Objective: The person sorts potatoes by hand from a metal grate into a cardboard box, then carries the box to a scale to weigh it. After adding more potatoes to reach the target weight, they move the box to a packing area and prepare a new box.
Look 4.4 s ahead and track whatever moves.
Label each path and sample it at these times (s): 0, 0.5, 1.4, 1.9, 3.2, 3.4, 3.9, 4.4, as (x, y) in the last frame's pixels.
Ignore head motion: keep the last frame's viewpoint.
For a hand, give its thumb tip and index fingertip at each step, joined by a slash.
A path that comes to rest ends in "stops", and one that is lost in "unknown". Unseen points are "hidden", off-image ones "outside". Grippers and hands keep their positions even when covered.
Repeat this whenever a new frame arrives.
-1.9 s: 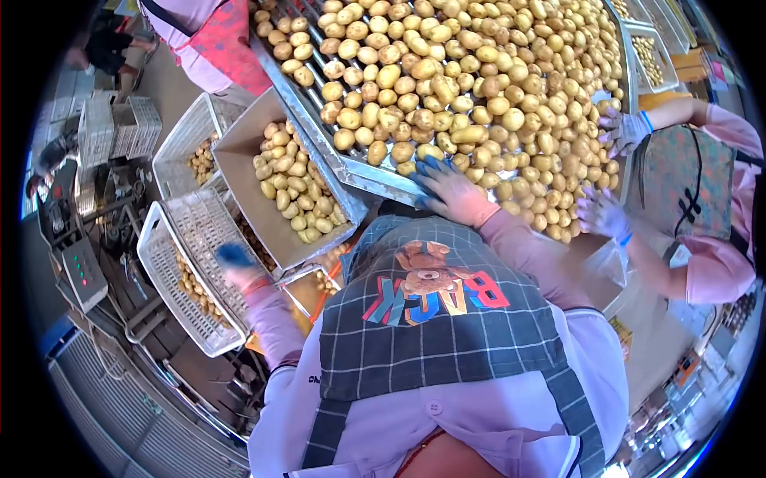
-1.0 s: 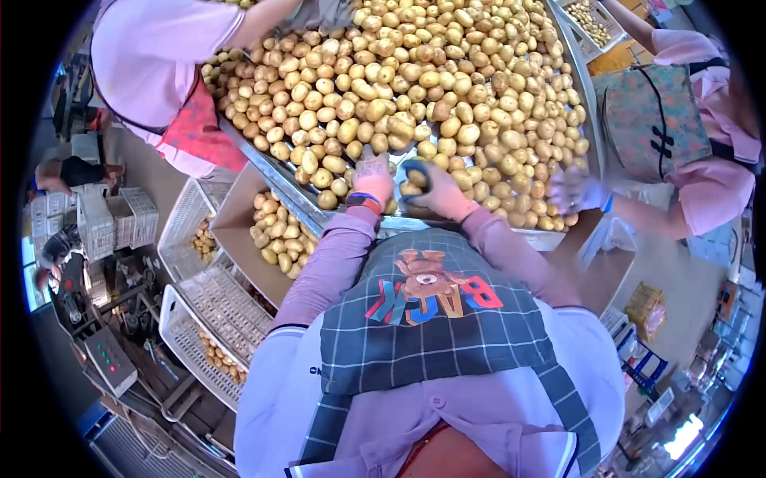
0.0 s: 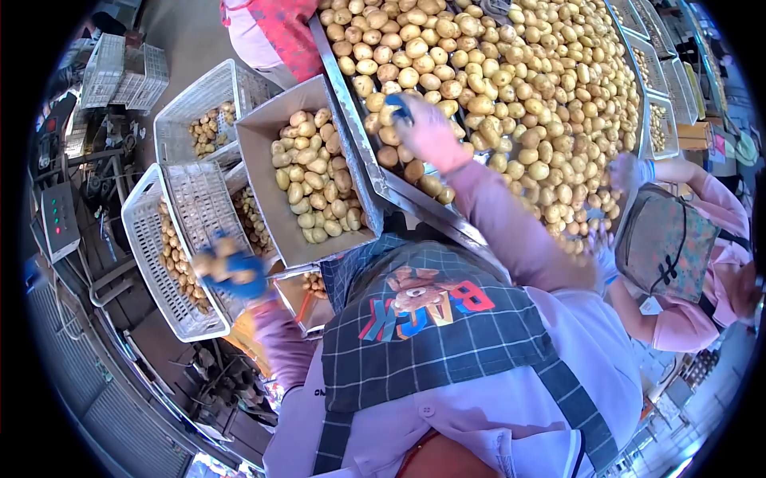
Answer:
handful of potatoes: hidden hidden (461, 198) (496, 162) (474, 151) (498, 136) (447, 146) (147, 249)
left hand: (209, 271)/(217, 275) (300, 183)/(319, 173) (478, 185)/(487, 174) (507, 166)/(519, 141) (484, 149)/(501, 136) (495, 118)/(519, 118) (473, 158)/(462, 134) (146, 249)/(150, 247)
right hand: (392, 132)/(392, 109) (462, 179)/(471, 157) (578, 132)/(573, 131) (537, 108)/(537, 99) (567, 114)/(576, 106) (554, 123)/(554, 110) (487, 153)/(492, 121) (462, 228)/(461, 216)

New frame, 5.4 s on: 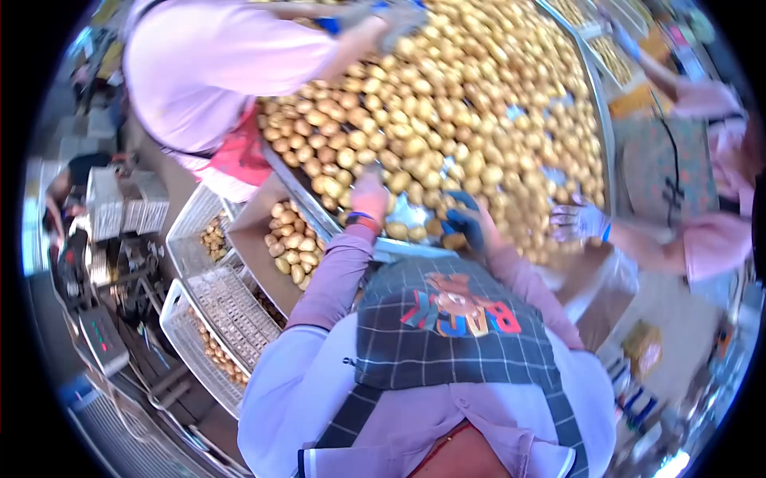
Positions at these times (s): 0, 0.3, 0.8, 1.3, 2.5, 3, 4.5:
plastic-lined cardboard box of potatoes: (572, 272) (572, 272) (572, 272) (572, 272) (572, 272) (565, 268) (516, 308)
left hand: (377, 181)/(377, 176) (387, 193)/(380, 175) (322, 279)/(325, 276) (312, 340)/(298, 344) (406, 226)/(391, 199) (407, 218)/(387, 197) (496, 359)/(492, 357)
right hand: (449, 216)/(446, 201) (454, 209)/(456, 191) (380, 273)/(360, 252) (409, 251)/(399, 231) (519, 224)/(539, 209) (596, 238)/(595, 238) (572, 291)/(572, 284)

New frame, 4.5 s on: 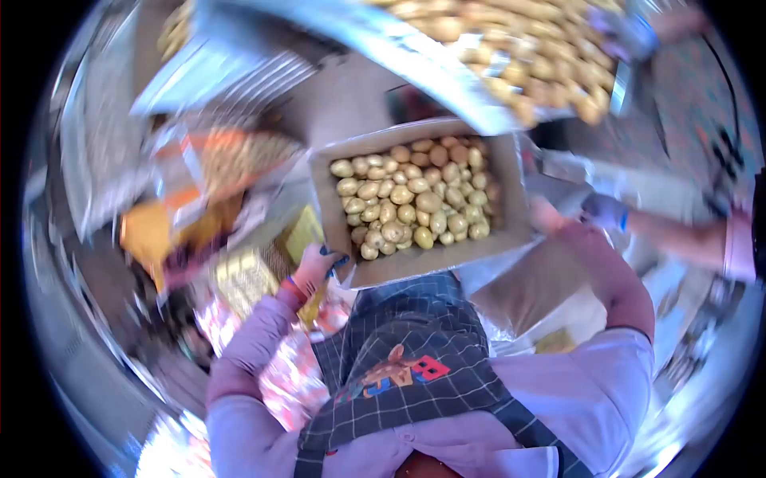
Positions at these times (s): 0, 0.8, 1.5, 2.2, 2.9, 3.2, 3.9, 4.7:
plastic-lined cardboard box of potatoes: (416, 201) (239, 329) (291, 316) (275, 314) (280, 303) (281, 298) (254, 322) (262, 317)
left hand: (346, 258)/(345, 255) (293, 375)/(299, 375) (302, 378)/(305, 376) (323, 382)/(324, 381) (335, 376)/(327, 375) (326, 379)/(325, 378) (288, 352)/(290, 336) (316, 357)/(317, 344)
right hand: (515, 217)/(517, 209) (214, 266)/(214, 244) (239, 159)/(246, 166) outside (226, 323)/(215, 317) (225, 335)/(219, 331) (204, 273)/(200, 262) (206, 270)/(204, 258)

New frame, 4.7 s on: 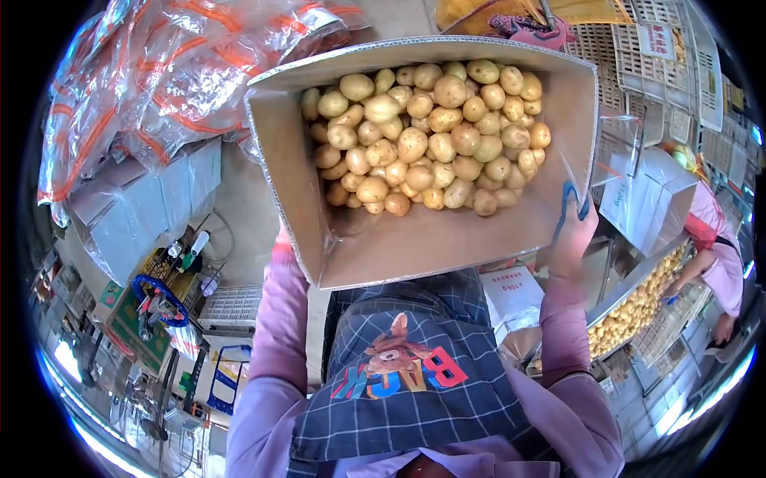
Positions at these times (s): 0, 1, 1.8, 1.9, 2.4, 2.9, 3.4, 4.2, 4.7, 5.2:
plastic-lined cardboard box of potatoes: (425, 155) (442, 167) (427, 164) (427, 163) (432, 159) (430, 156) (426, 158) (429, 167) (425, 167) (422, 168)
round blemished potato: hidden hidden (419, 192) (418, 191) (421, 209) (621, 12) hidden hidden hidden hidden
left hand: (291, 192)/(307, 183) (317, 230)/(304, 211) (312, 232)/(300, 213) (312, 232)/(300, 213) (314, 231)/(301, 211) (313, 233)/(299, 212) (316, 231)/(299, 210) (311, 235)/(295, 208) (311, 229)/(296, 209) (309, 237)/(295, 209)
right hand: (570, 193)/(571, 182) (577, 197)/(588, 185) (436, 169)/(401, 173) (434, 168)/(399, 171) (423, 229)/(402, 169) (634, 63)/(634, 38) (485, 113)/(490, 95) (529, 203)/(524, 183) (516, 135)/(514, 123) (408, 219)/(400, 170)

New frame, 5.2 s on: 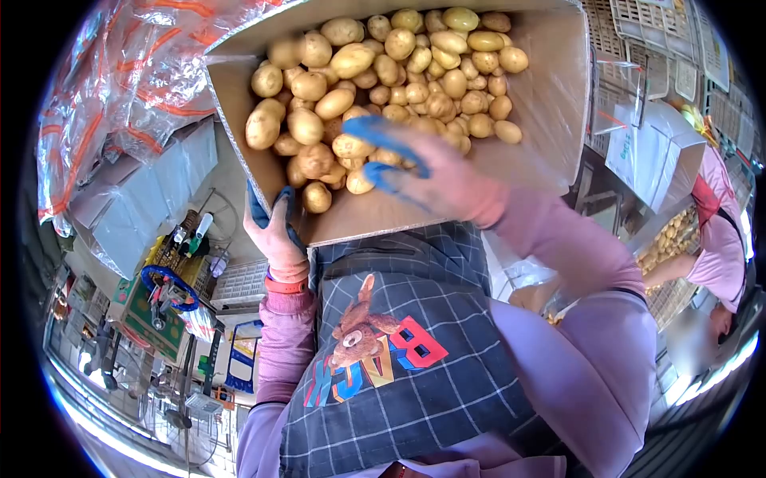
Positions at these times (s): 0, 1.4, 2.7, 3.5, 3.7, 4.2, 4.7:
oval yellow potato: hidden hidden (434, 85) (438, 70) (419, 74) (438, 102) (418, 121)
right hand: (370, 163)/(361, 114) (365, 239)/(332, 198) (426, 102)/(425, 67) (420, 71)/(407, 47) (436, 53)/(388, 35) (434, 43)/(367, 52) (404, 74)/(374, 48)

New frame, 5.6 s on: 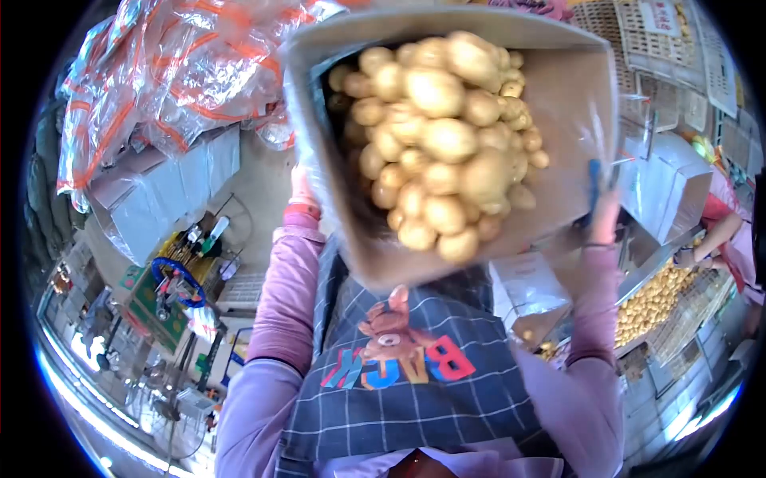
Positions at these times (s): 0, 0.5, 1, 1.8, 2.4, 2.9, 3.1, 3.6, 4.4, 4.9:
plastic-lined cardboard box of potatoes: (445, 143) (433, 127) (428, 131) (423, 120) (442, 129) (415, 141) (346, 229) (251, 349) (257, 366) (257, 366)
left hand: (303, 155)/(321, 154) (310, 214)/(327, 200) (298, 225)/(326, 210) (308, 247)/(306, 228) (326, 208)/(315, 193) (328, 223)/(328, 216) (324, 277)/(323, 266) (280, 367)/(277, 361) (304, 392)/(303, 385) (344, 369)/(344, 368)
right hand: (593, 167)/(587, 164) (541, 127)/(550, 95) (351, 240)/(341, 199) (602, 218)/(595, 205) (623, 159)/(613, 146) (519, 136)/(516, 119) (411, 203)/(411, 181) (255, 339)/(254, 332) (229, 361)/(232, 353) (260, 390)/(258, 383)

